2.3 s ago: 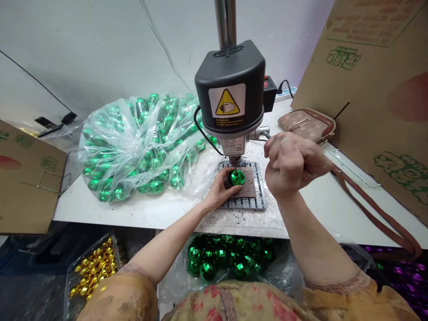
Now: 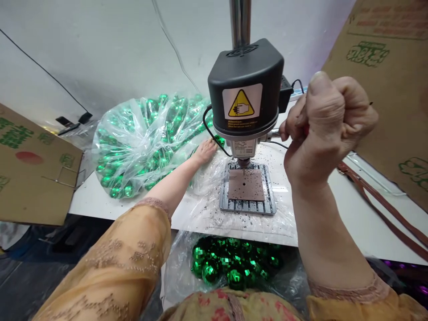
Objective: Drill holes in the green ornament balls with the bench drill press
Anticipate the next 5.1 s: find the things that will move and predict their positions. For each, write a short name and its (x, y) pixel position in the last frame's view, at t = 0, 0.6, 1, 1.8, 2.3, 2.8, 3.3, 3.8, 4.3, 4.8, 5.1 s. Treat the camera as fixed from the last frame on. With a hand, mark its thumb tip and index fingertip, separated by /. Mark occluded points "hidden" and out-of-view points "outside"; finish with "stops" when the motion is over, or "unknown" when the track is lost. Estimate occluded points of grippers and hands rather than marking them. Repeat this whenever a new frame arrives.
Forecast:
drill press feed lever: (281, 133) (284, 136) (286, 137) (290, 135) (286, 132) (287, 128) (287, 133) (283, 137) stops
green faceted ornament ball: hidden (218, 180) (231, 180) (239, 180) (243, 181) stops
left hand: (216, 150)/(224, 144) (223, 186)/(227, 173) (236, 187)/(232, 168) (245, 185)/(238, 170) (248, 186)/(243, 171) (250, 184)/(242, 171) stops
right hand: (314, 79)/(313, 129) (317, 76)/(311, 133) (318, 82)/(311, 134) (328, 86)/(307, 137) (327, 59)/(305, 115) (313, 12)/(308, 93) (336, 42)/(315, 116) (308, 129)/(305, 165) (293, 145)/(300, 174) (291, 157)/(302, 179) (296, 148)/(301, 178)

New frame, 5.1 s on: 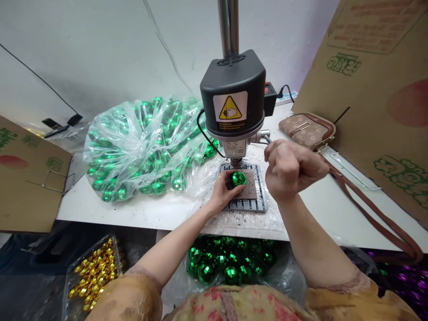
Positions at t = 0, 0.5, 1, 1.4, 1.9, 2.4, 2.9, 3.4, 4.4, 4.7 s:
drill press feed lever: (268, 139) (269, 138) (265, 136) (268, 134) (271, 134) (269, 131) (271, 129) (270, 138) (269, 140) (268, 134)
green faceted ornament ball: (238, 180) (256, 254) hidden hidden hidden hidden hidden hidden hidden hidden
green faceted ornament ball: hidden hidden hidden (210, 158) (228, 176) (231, 177) (238, 179) (238, 179) (238, 180) (236, 183)
left hand: (245, 184)/(236, 173) (268, 280)/(259, 239) (208, 157)/(215, 153) (212, 157)/(207, 153) (230, 178)/(224, 169) (233, 179)/(228, 169) (241, 185)/(236, 172) (242, 185)/(237, 172) (243, 186)/(236, 172) (240, 188)/(232, 176)
right hand: (279, 147)/(286, 175) (288, 80)/(295, 125) (289, 80)/(292, 128) (292, 78)/(293, 127) (296, 80)/(291, 130) (278, 51)/(286, 95) (280, 53)/(289, 100) (283, 131)/(285, 163) (277, 150)/(285, 175) (284, 83)/(289, 129)

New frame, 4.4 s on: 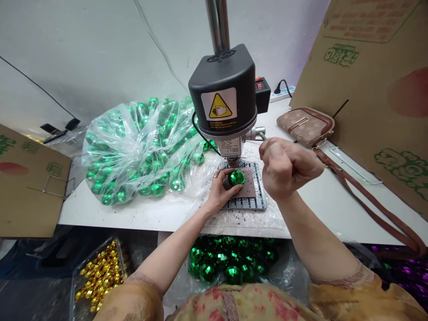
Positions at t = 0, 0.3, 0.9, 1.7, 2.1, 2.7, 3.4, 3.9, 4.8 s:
drill press feed lever: (263, 137) (261, 132) (260, 132) (261, 133) (263, 132) (264, 131) (265, 127) (263, 134) (263, 137)
green faceted ornament ball: hidden hidden hidden (220, 181) (225, 180) (226, 176) (236, 178) stops
left hand: (242, 185)/(235, 171) (239, 187)/(230, 175) (204, 163)/(212, 158) (230, 185)/(224, 174) (222, 170)/(224, 170) (230, 177)/(226, 167) (241, 183)/(234, 170) stops
right hand: (271, 147)/(281, 173) (275, 77)/(283, 126) (284, 73)/(280, 124) (289, 76)/(283, 123) (285, 72)/(284, 125) (293, 65)/(283, 121) (298, 5)/(281, 97) (279, 118)/(279, 157) (268, 148)/(281, 171)

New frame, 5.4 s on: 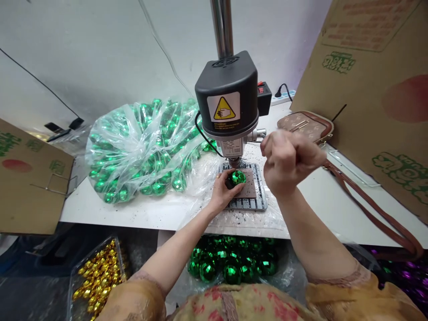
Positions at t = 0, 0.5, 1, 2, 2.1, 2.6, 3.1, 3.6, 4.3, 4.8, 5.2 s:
green faceted ornament ball: (237, 179) (267, 249) hidden hidden hidden hidden hidden hidden hidden hidden hidden
green faceted ornament ball: hidden hidden hidden (228, 183) (228, 184) (231, 180) (237, 179) stops
left hand: (243, 183)/(236, 171) (277, 268)/(270, 233) (202, 159)/(208, 156) (231, 189)/(230, 175) (231, 190)/(233, 176) (236, 184)/(232, 171) (243, 184)/(237, 170) stops
right hand: (275, 136)/(282, 166) (288, 75)/(287, 118) (285, 78)/(284, 123) (287, 78)/(283, 123) (289, 79)/(285, 123) (288, 81)/(286, 126) (287, 74)/(285, 121) (281, 123)/(282, 155) (275, 139)/(284, 166) (273, 144)/(279, 170) (271, 154)/(281, 176)

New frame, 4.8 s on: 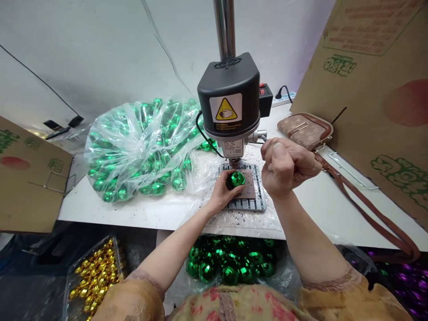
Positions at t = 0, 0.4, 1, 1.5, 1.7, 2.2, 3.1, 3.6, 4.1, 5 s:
green faceted ornament ball: (237, 180) (237, 180) (267, 255) hidden hidden hidden hidden hidden hidden hidden
green faceted ornament ball: (187, 166) (187, 166) (187, 166) (187, 166) (186, 165) (194, 168) (217, 178) (221, 173) (233, 174) (238, 180)
left hand: (244, 184)/(236, 171) (244, 185)/(236, 172) (274, 271)/(271, 243) (200, 179)/(206, 175) (194, 173)/(199, 167) (196, 168)/(199, 163) (218, 171)/(216, 168) (223, 170)/(216, 165) (234, 175)/(227, 167) (242, 187)/(235, 171)
right hand: (273, 145)/(279, 171) (271, 155)/(281, 177) (291, 80)/(288, 123) (290, 86)/(286, 127) (284, 87)/(284, 129) (286, 90)/(285, 132) (283, 99)/(281, 139) (285, 98)/(283, 137) (284, 99)/(281, 137) (283, 81)/(286, 127)

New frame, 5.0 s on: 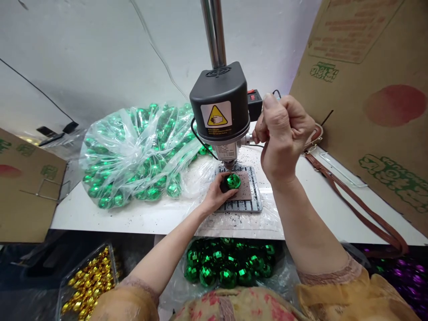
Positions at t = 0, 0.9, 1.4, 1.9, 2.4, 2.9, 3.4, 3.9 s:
green faceted ornament ball: (233, 182) (232, 181) (232, 182) (232, 183) (233, 205) hidden hidden hidden
left hand: (238, 189)/(231, 173) (240, 189)/(231, 175) (239, 189)/(231, 175) (239, 190)/(231, 175) (242, 213)/(230, 196) (260, 288)/(273, 271) (202, 160)/(208, 156) (211, 150)/(206, 145)
right hand: (266, 90)/(272, 131) (265, 140)/(271, 166) (261, 149)/(272, 171) (259, 162)/(272, 181) (274, 88)/(275, 127) (262, 92)/(276, 128) (266, 98)/(271, 136) (264, 105)/(272, 139)

